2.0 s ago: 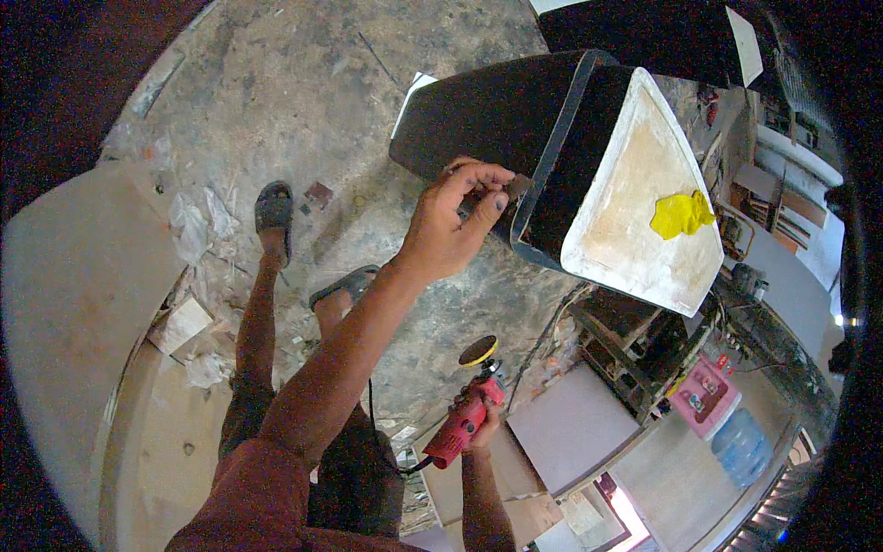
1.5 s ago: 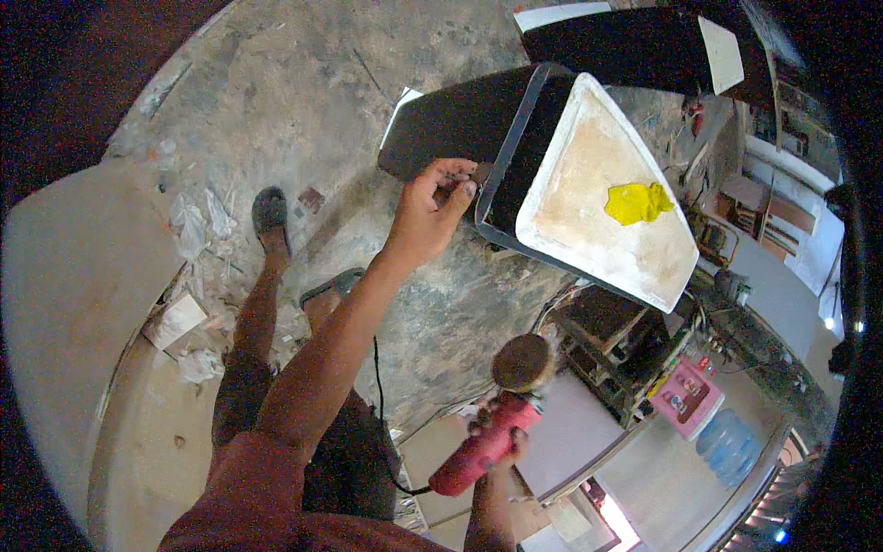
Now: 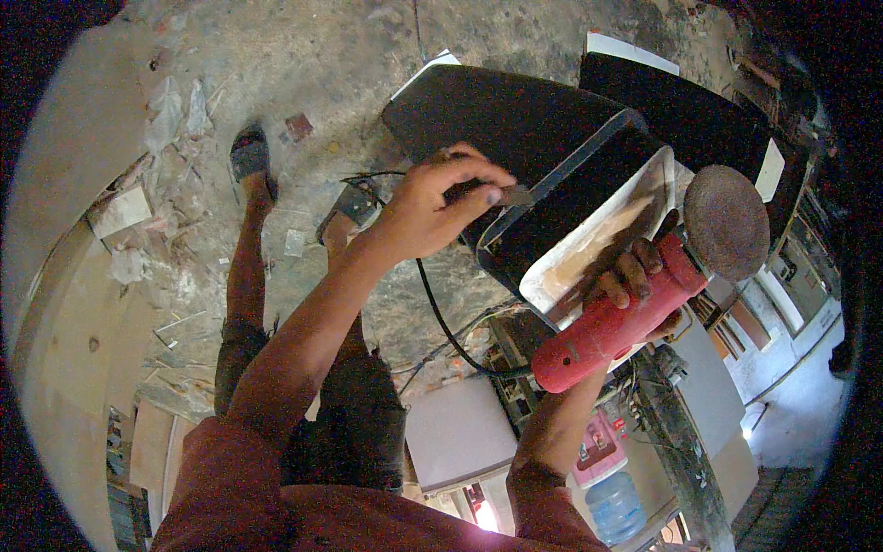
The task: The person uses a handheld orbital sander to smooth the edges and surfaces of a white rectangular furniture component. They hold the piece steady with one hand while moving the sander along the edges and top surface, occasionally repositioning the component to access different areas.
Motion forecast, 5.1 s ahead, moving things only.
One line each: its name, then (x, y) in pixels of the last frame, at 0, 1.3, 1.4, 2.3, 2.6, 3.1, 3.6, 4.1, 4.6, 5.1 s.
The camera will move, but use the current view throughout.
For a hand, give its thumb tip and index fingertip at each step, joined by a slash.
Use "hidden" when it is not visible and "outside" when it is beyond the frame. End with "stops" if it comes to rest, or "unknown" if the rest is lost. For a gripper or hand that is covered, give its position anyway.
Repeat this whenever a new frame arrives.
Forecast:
thin metal blade: (512, 197) (531, 202) (529, 204) (516, 198) (527, 200) (529, 212) (532, 202) (524, 209) stops
left hand: (498, 194)/(507, 185) (512, 199)/(512, 189) (512, 199)/(512, 190) (496, 194)/(507, 188) (512, 194)/(520, 190) (508, 207)/(516, 200) (509, 200)/(513, 195) (503, 201)/(512, 197) (512, 197)/(520, 198) (506, 198)/(512, 198)
right hand: (684, 326)/(681, 232) (693, 323)/(683, 224) (694, 323)/(683, 224) (689, 325)/(673, 225) (695, 321)/(677, 221) (686, 329)/(666, 230) (684, 333)/(662, 234) stops

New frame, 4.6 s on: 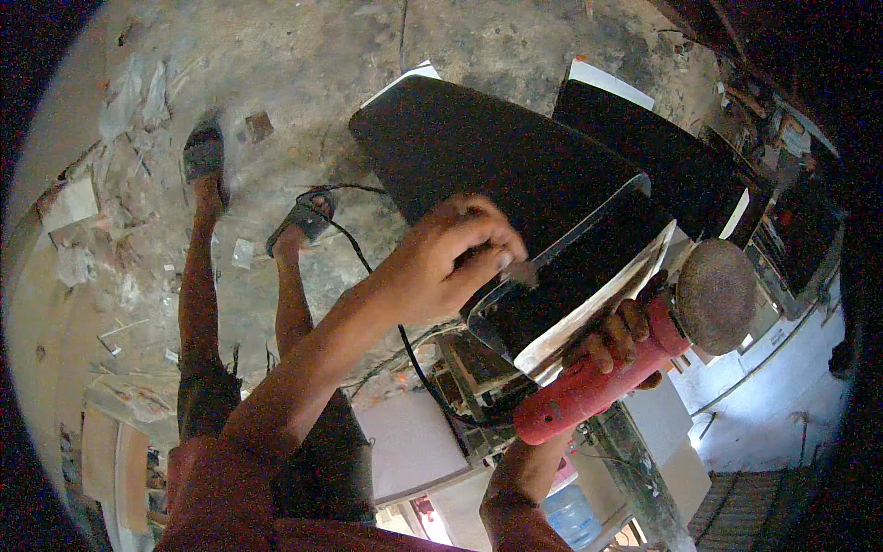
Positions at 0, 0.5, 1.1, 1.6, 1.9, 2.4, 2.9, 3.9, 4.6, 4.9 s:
thin metal blade: (520, 272) (521, 266) (524, 264) (510, 276) (490, 290) (547, 234) (523, 234) (509, 251) (441, 286) hidden
left hand: (507, 252)/(515, 254) (499, 250)/(505, 250) (499, 250)/(505, 250) (498, 256)/(503, 257) (488, 264)/(494, 270) (523, 223)/(526, 227) (508, 224)/(511, 221) (499, 240)/(503, 235) (434, 267)/(438, 260) (451, 288)/(457, 291)
right hand: (656, 392)/(640, 297) (656, 392)/(640, 295) (659, 389)/(641, 291) (664, 384)/(643, 285) (670, 380)/(649, 279) (676, 380)/(661, 276) (667, 386)/(653, 284) (654, 384)/(640, 302) (680, 356)/(649, 301) (675, 359)/(644, 293)

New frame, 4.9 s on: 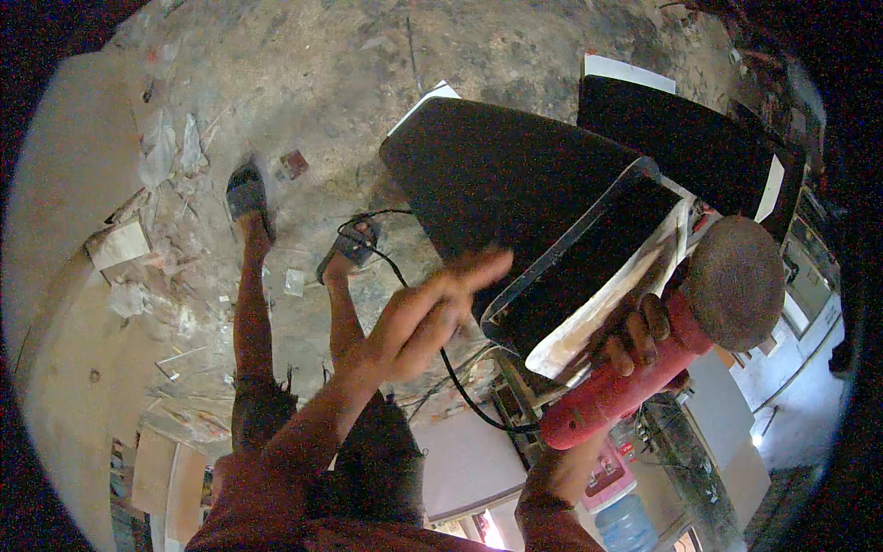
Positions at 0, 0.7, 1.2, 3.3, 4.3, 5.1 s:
red handheld sander: (658, 345) (649, 340) (585, 418) (599, 442) (707, 354) (738, 328)
thin metal blade: hidden hidden hidden hidden (572, 312) (556, 341)
black cabinet with white-edged wooden top: (542, 225) (542, 225) (542, 225) (542, 225) (542, 225) (543, 271)
left hand: (459, 298)/(472, 301) (449, 310)/(445, 306) (274, 353)/(274, 340) outside (600, 349)/(610, 330) (620, 353)/(606, 343)
right hand: (711, 354)/(670, 285) (683, 375)/(670, 279) (604, 437)/(596, 371) (604, 448)/(600, 432) (717, 354)/(713, 339) (747, 327)/(742, 311)

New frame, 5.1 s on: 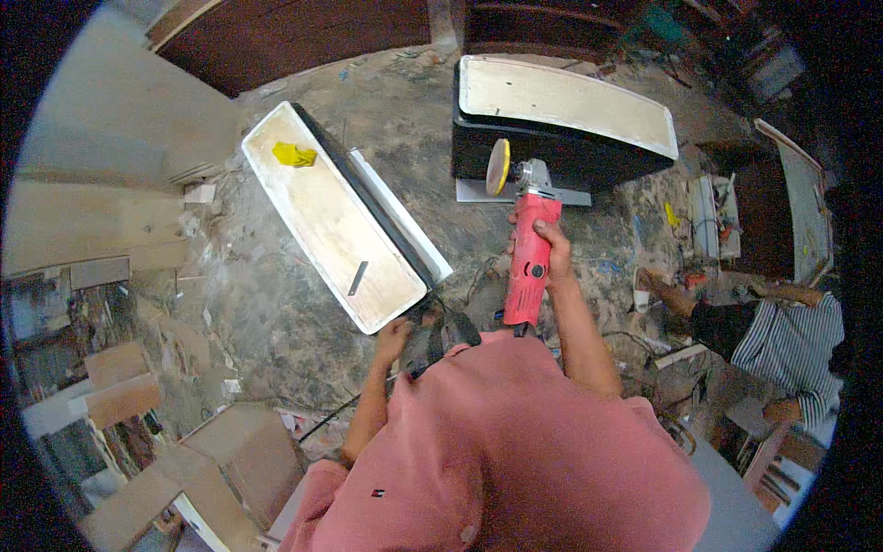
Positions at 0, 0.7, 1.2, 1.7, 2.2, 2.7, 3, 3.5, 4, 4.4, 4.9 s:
red handheld sander: (531, 237) (495, 193) (546, 235) (591, 288) (557, 299) (530, 310) (511, 202) (469, 108) (453, 167) (453, 271) (444, 314)
black cabinet with white-edged wooden top: (341, 221) (338, 235) (345, 229) (379, 207) (361, 207) (330, 223) (325, 236) stops
left hand: (411, 325)/(406, 318) (381, 323)/(396, 327) (376, 326)/(394, 336) (412, 311)/(385, 324) (352, 321)/(334, 329) (314, 337)/(300, 344) (375, 322)/(349, 310) (486, 208)/(446, 169) (485, 266)/(474, 248) (355, 398)/(338, 396) (296, 319)/(270, 316)
right hand: (537, 221)/(520, 207) (485, 189)/(479, 150) (546, 236)/(545, 205) (595, 287)/(586, 263) (549, 298)/(543, 261) (520, 315)/(519, 269) (505, 207)/(492, 173) (467, 60)/(433, 76) (431, 166)/(440, 114) (464, 284)/(432, 240) (467, 325)/(436, 299)

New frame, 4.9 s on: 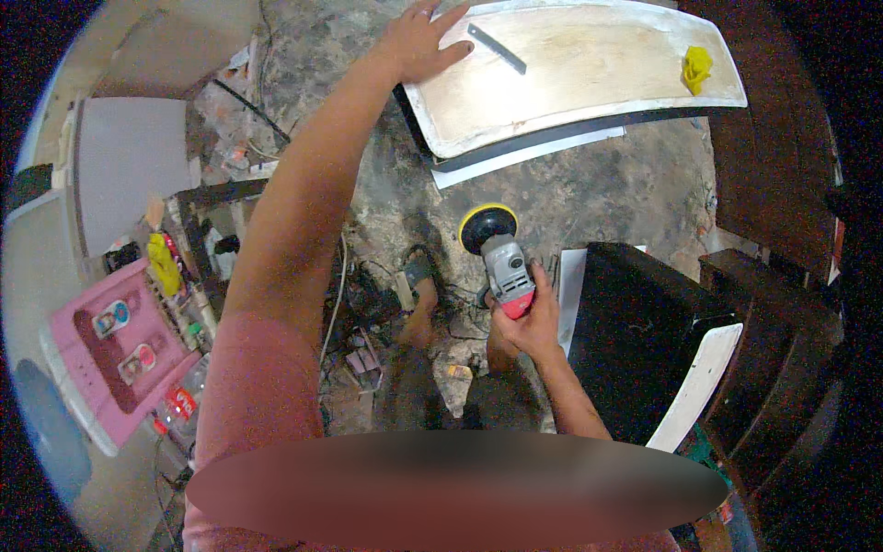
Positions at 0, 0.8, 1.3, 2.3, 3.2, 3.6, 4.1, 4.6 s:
red handheld sander: (508, 272) (465, 237) (473, 234) (480, 230) (553, 203) (559, 200) (555, 195) (600, 180)
left hand: (467, 40)/outside (463, 48)/(456, 6) (461, 49)/(453, 7) (458, 50)/(452, 9) (446, 50)/(446, 8) (443, 51)/(444, 9) (436, 51)/(434, 10) (430, 51)/(430, 12)
right hand: (496, 306)/(532, 261) (467, 278)/(491, 228) (468, 274)/(495, 224) (476, 270)/(506, 219) (537, 238)/(581, 198) (548, 237)/(589, 193) (545, 234)/(583, 187) (589, 217)/(630, 177)

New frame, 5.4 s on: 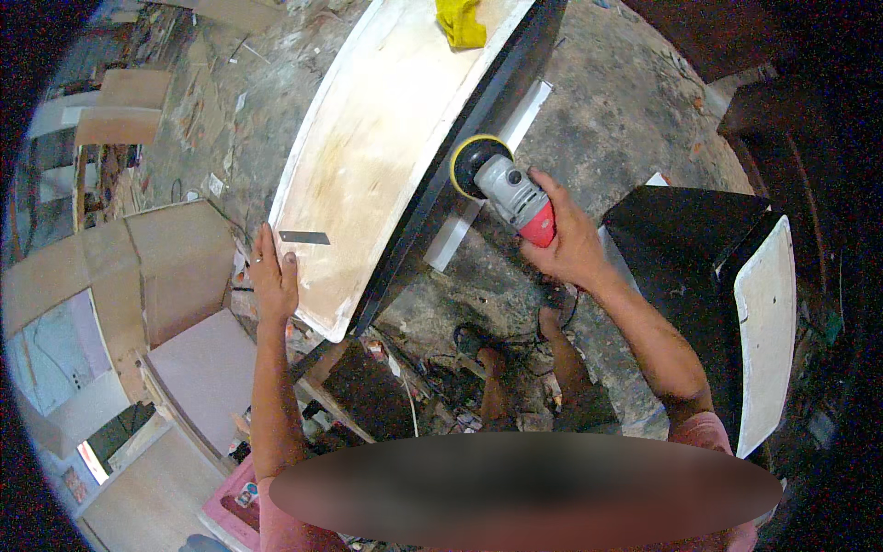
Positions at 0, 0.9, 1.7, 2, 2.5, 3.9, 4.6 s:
red handheld sander: (510, 195) (514, 192) (502, 253) (500, 220) (491, 219) (529, 161) (547, 132)
left hand: (288, 254)/(265, 226) (288, 253)/(264, 226) (282, 227)/(254, 193) (343, 105)/(321, 80) (343, 101)/(321, 76) (338, 109)/(318, 84) (336, 110)/(316, 86)
right hand: (526, 240)/(534, 168) (527, 239)/(537, 166) (524, 302)/(528, 231) (526, 270)/(517, 198) (514, 272)/(504, 199) (553, 215)/(547, 141) (567, 178)/(567, 112)

